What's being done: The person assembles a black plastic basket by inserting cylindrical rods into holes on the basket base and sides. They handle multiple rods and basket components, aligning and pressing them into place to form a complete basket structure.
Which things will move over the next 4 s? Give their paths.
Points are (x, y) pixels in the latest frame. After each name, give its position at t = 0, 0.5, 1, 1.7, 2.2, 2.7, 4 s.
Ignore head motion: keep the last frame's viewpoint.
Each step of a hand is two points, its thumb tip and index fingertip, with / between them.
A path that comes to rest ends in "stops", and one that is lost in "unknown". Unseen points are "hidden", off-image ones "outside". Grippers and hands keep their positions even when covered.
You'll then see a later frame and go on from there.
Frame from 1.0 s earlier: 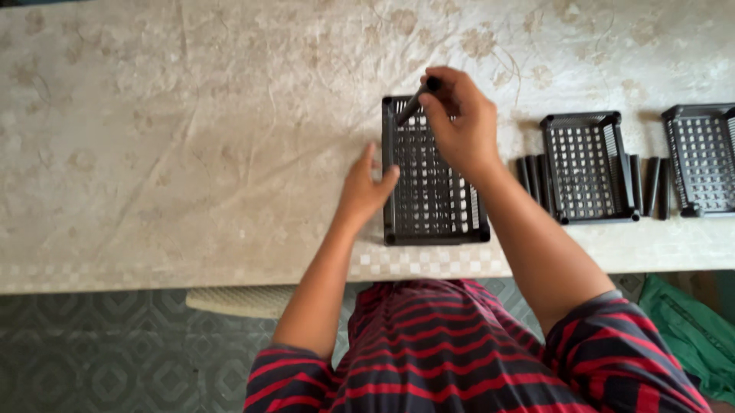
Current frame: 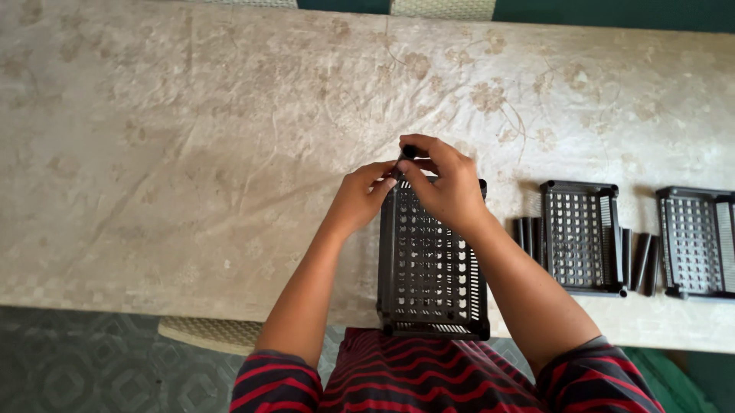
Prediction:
black plastic basket: (433, 259) (436, 257) (434, 259) (436, 258) (434, 255) (438, 245) (438, 245)
black cylindrical rod: (518, 234) (518, 234) (518, 234) (518, 234) (518, 234) (537, 240) (531, 190)
left hand: (393, 178)/(397, 162) (392, 179)/(397, 163) (396, 185)/(393, 167) (398, 186)/(396, 171) (400, 183)/(393, 164) (461, 288)/(468, 255) (532, 209)/(524, 186)
right hand: (403, 163)/(406, 137) (393, 164)/(403, 136) (386, 165)/(402, 148) (389, 175)/(403, 136) (410, 186)/(426, 141) (535, 265)/(541, 255) (546, 214)/(559, 188)

